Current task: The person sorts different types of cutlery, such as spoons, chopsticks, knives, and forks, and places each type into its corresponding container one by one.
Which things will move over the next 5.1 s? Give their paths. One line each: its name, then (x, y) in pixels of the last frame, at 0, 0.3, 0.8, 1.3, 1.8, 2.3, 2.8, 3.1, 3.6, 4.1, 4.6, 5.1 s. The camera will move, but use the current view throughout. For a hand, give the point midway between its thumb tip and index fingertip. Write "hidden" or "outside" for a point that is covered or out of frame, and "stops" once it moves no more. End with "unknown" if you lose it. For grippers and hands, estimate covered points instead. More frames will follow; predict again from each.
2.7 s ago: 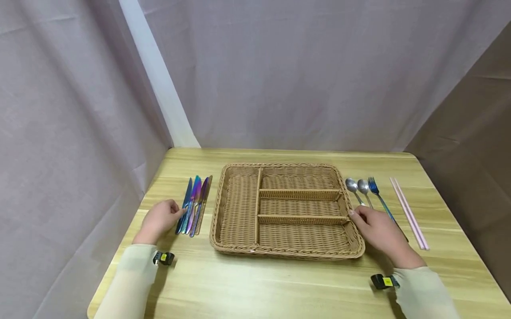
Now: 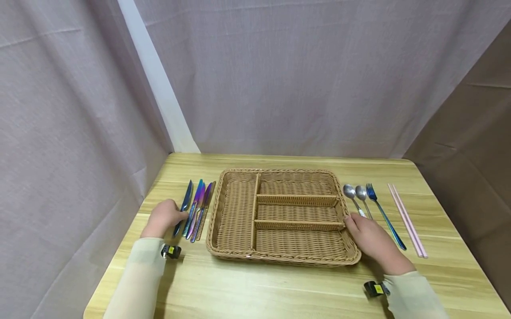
blue table knife: (183, 208) (188, 204) (208, 193) (227, 196) (235, 201) (237, 206) (244, 209) stops
left hand: (193, 217) (196, 211) (214, 200) (233, 202) (243, 208) (245, 210) (252, 211) (253, 212) (253, 213) (253, 214) (252, 204) (233, 190)

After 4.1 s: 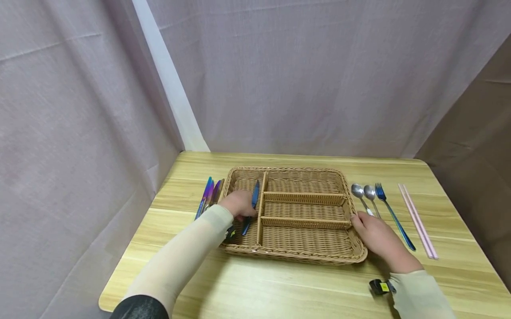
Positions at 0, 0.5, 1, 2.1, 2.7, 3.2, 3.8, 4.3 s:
left hand: (260, 211) (259, 201) (240, 186) (211, 205) (210, 207) (209, 209) (211, 208) (213, 203)

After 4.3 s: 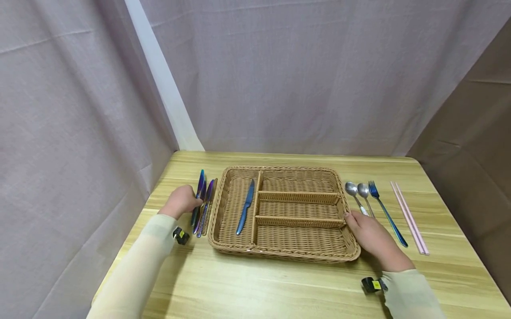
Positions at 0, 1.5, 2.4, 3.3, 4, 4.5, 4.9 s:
teal and purple iridescent knife: (197, 198) (232, 199) (237, 205) (240, 208) stops
left hand: (208, 203) (240, 205) (246, 207) (250, 210) stops

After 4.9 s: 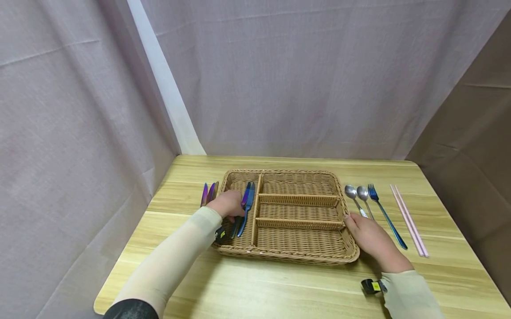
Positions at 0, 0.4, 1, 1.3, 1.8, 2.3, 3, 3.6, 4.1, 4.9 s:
purple iridescent knife: (204, 197) (204, 197) (204, 197) (204, 197) (204, 197) (204, 197) (200, 210) stops
left hand: (250, 212) (249, 206) (240, 194) (227, 193) (213, 202) (210, 207) (210, 212) stops

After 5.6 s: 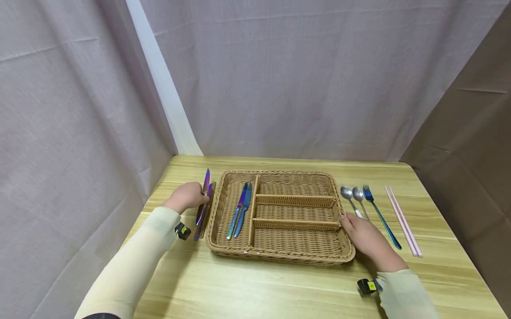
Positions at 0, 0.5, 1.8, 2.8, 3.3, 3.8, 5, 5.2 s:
purple iridescent knife: (203, 197) (208, 194) (229, 200) (233, 204) (234, 208) stops
left hand: (214, 201) (219, 196) (238, 201) (244, 205) stops

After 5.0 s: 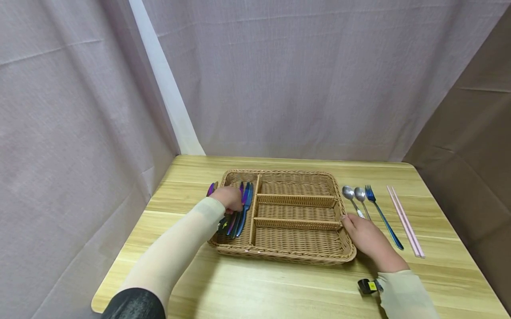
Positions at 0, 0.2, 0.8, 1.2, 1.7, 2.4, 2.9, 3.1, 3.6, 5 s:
purple iridescent knife: (210, 191) (210, 191) (210, 191) (210, 191) (210, 191) (196, 212) (196, 211) (196, 211) (196, 211) (198, 198)
left hand: (244, 207) (247, 207) (230, 187) (215, 201) (214, 209) (215, 209) (212, 209) (212, 211) (212, 211) (219, 200)

